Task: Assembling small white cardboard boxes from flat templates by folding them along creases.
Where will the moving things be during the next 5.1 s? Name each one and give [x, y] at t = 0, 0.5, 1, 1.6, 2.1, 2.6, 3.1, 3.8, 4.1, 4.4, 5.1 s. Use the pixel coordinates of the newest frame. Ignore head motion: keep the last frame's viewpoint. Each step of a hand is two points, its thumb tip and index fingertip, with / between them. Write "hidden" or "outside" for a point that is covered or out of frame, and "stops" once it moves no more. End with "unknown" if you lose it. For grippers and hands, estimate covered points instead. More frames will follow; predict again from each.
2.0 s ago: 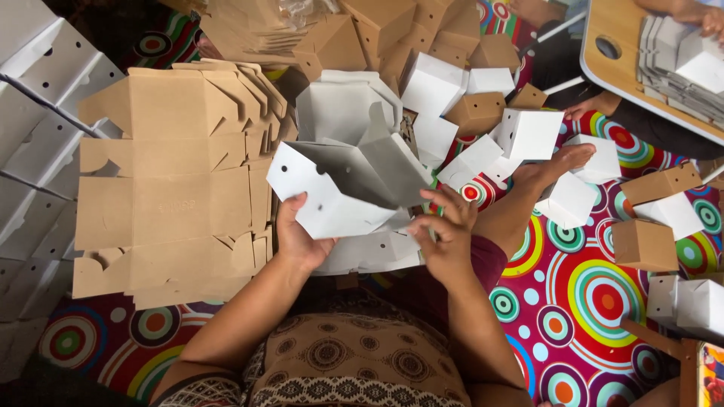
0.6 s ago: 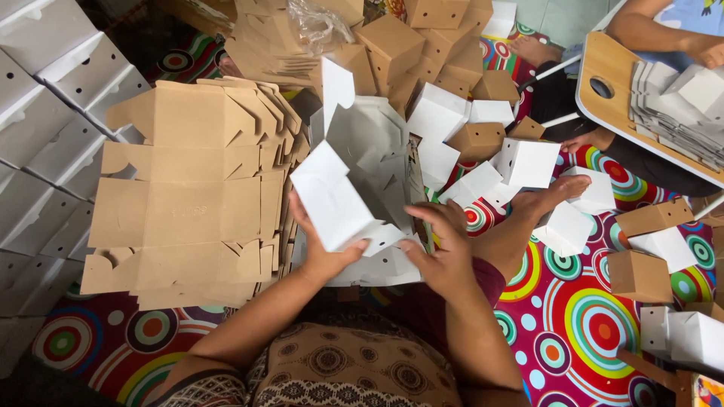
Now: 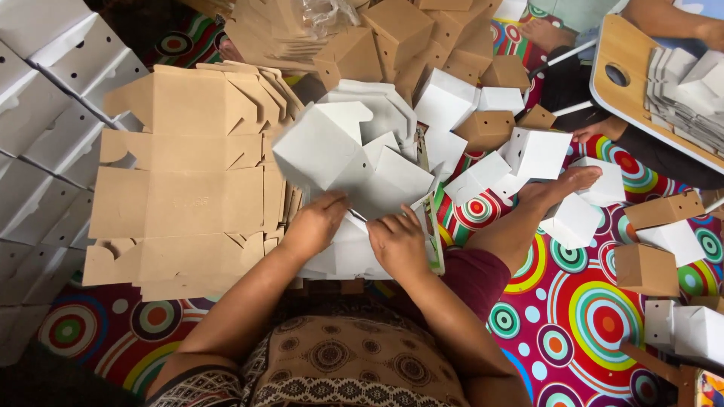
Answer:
white cardboard box: [351, 170] [356, 177] [385, 200] [367, 159] [370, 118] stops
white cardboard box: [477, 179] [477, 179] [477, 179] [477, 179] [493, 155] [464, 203] [432, 251] [445, 274] [417, 275] [406, 214] [381, 209]
left hand: [347, 210]/[348, 204] [345, 202]/[346, 204] [321, 145]/[319, 147] [296, 126]/[293, 109] [359, 257]/[373, 213] [401, 238]/[390, 176] [425, 275]/[414, 193] [420, 289]/[440, 229] [384, 267]/[396, 214] [361, 223]/[367, 197] [313, 235]/[327, 213]
right hand: [370, 221]/[372, 225] [402, 214]/[405, 206] [425, 260]/[413, 252] [368, 241]/[365, 227] [468, 153]/[496, 159] [511, 230]/[494, 206] [458, 284]/[476, 244] [504, 283]/[513, 273] [503, 280]/[510, 276] [450, 288]/[463, 270] [417, 276]/[427, 273]

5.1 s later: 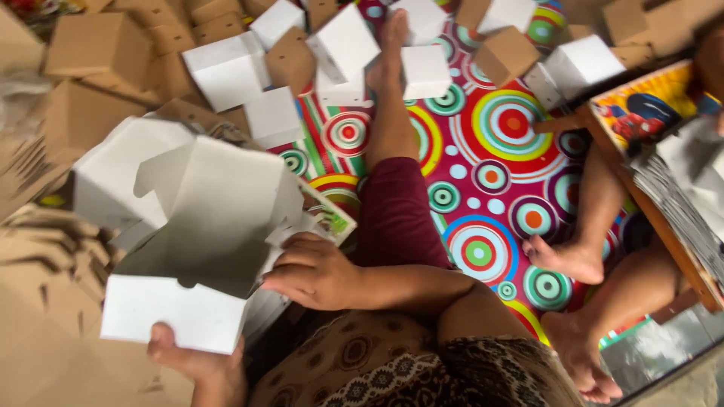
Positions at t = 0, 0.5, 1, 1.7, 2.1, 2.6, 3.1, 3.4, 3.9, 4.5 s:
white cardboard box: [204, 249] [137, 299] [158, 268] [172, 252] [166, 253] [183, 246] [176, 257] [161, 224] [149, 230] [87, 223]
white cardboard box: hidden hidden hidden hidden hidden hidden hidden [223, 106] [290, 165] [298, 103]
left hand: [162, 335]/[173, 292] [257, 300]/[157, 330] [209, 290]/[201, 279] [209, 281]/[217, 278] [171, 274]/[179, 275] [203, 270]/[210, 269] [89, 271]/[87, 279] [98, 257]/[85, 255] [213, 284]/[185, 254] [254, 285]/[215, 245]
right hand: [266, 286]/[268, 278] [222, 322]/[193, 290] [243, 275]/[238, 278] [248, 269]/[252, 274] [281, 241]/[291, 250] [264, 267]/[255, 257] [259, 299]/[239, 302] [233, 326]/[209, 319] [284, 153]/[291, 128] [321, 122]/[333, 94]

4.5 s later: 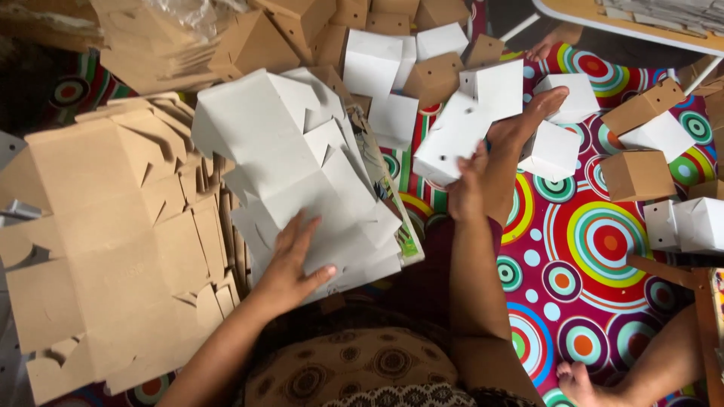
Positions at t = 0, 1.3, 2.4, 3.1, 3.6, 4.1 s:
white cardboard box: [452, 139] [318, 266] [304, 247] [330, 238] [325, 233] [307, 235]
left hand: [338, 271]/[322, 216] [288, 264]/[292, 210] [275, 255]/[320, 226] [265, 251]/[317, 242] [247, 249]/[320, 243] [241, 256]/[291, 220]
right hand: [453, 162]/[473, 144] [368, 274]/[353, 275] [375, 257]/[362, 255] [416, 207]/[430, 208] [392, 216]/[392, 215] [386, 234]/[384, 231]

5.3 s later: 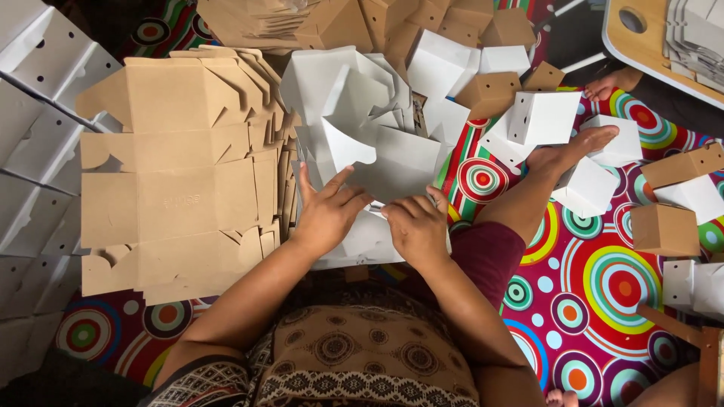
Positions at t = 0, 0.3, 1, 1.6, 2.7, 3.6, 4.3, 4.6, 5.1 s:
white cardboard box: [379, 158] [375, 158] [376, 147] [397, 117] [333, 90] stops
white cardboard box: [544, 118] [544, 118] [544, 118] [544, 118] [560, 112] [506, 98] [376, 179] [364, 173] [363, 177]
left hand: [362, 197]/[369, 198] [356, 190]/[358, 194] [310, 124]/[309, 124] [362, 241]/[364, 193] [348, 266]/[366, 205] [371, 228]/[343, 145] [360, 208]/[338, 169] [353, 196]/[332, 177] [326, 185]/[354, 185]
right hand: [387, 208]/[387, 212] [401, 203]/[405, 201] [370, 239]/[362, 230] [472, 142]/[476, 133] [539, 126]/[544, 131] [520, 155]/[568, 127] [444, 200]/[445, 191] [403, 212]/[400, 218] [396, 214]/[404, 211]

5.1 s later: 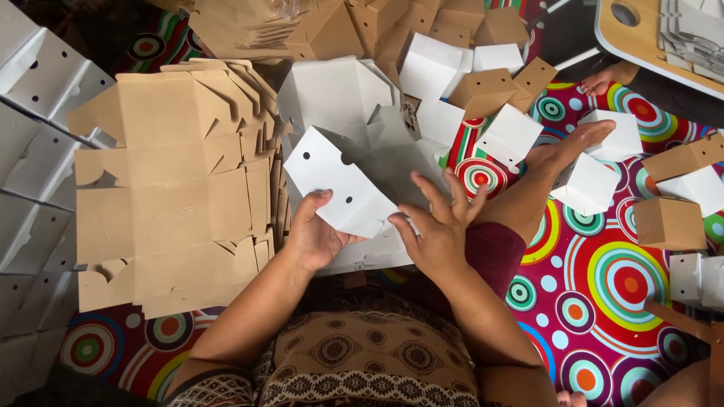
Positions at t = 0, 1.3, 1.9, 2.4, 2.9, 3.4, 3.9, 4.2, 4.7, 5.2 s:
white cardboard box: [356, 181] [355, 169] [325, 168] [332, 165] [334, 165] [336, 164] [339, 164] [345, 171] stops
left hand: [323, 190]/[350, 189] [363, 247]/[303, 219] [336, 216]/[333, 214] [340, 209]/[342, 214] [342, 210]/[342, 215] [355, 211]/[349, 213] [369, 207]/[359, 210] [366, 198]/[356, 201] [354, 191]/[348, 193] [338, 186]/[337, 189]
right hand: [391, 215]/[398, 212] [362, 199]/[360, 201] [366, 224]/[366, 228] [372, 223]/[374, 228] [368, 224]/[370, 229] [368, 222]/[371, 226] [366, 226]/[369, 231] [401, 202]/[402, 206] [398, 220]/[401, 221] [398, 216]/[407, 220]

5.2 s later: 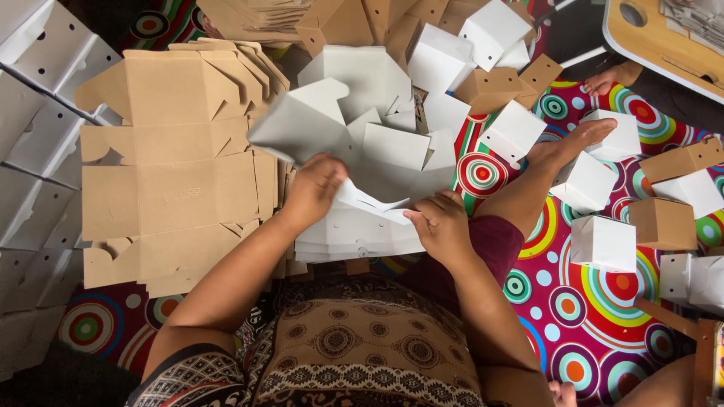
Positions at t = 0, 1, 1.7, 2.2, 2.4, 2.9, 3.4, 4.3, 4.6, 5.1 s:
white cardboard box: [356, 156] [361, 156] [348, 117] stops
white cardboard box: [603, 243] [603, 243] [595, 243] [581, 196] [439, 217] [376, 214] [373, 219] [339, 182] [358, 184] [351, 178]
left hand: [346, 175]/[345, 179] [342, 145]/[341, 124] [314, 243]/[320, 184] [389, 187]/[390, 150] [412, 210]/[421, 175] [362, 233]/[348, 156] [357, 244]/[345, 185] [319, 188]/[308, 170] [304, 186]/[314, 177] [281, 172]/[309, 169]
right hand: [405, 209]/[413, 214] [362, 243]/[358, 232] [571, 246]/[629, 251] [547, 233]/[619, 212] [429, 266]/[497, 197] [419, 232]/[414, 206] [433, 217]/[428, 209] [377, 225]/[383, 231] [423, 213]/[423, 215] [388, 231]/[396, 235]

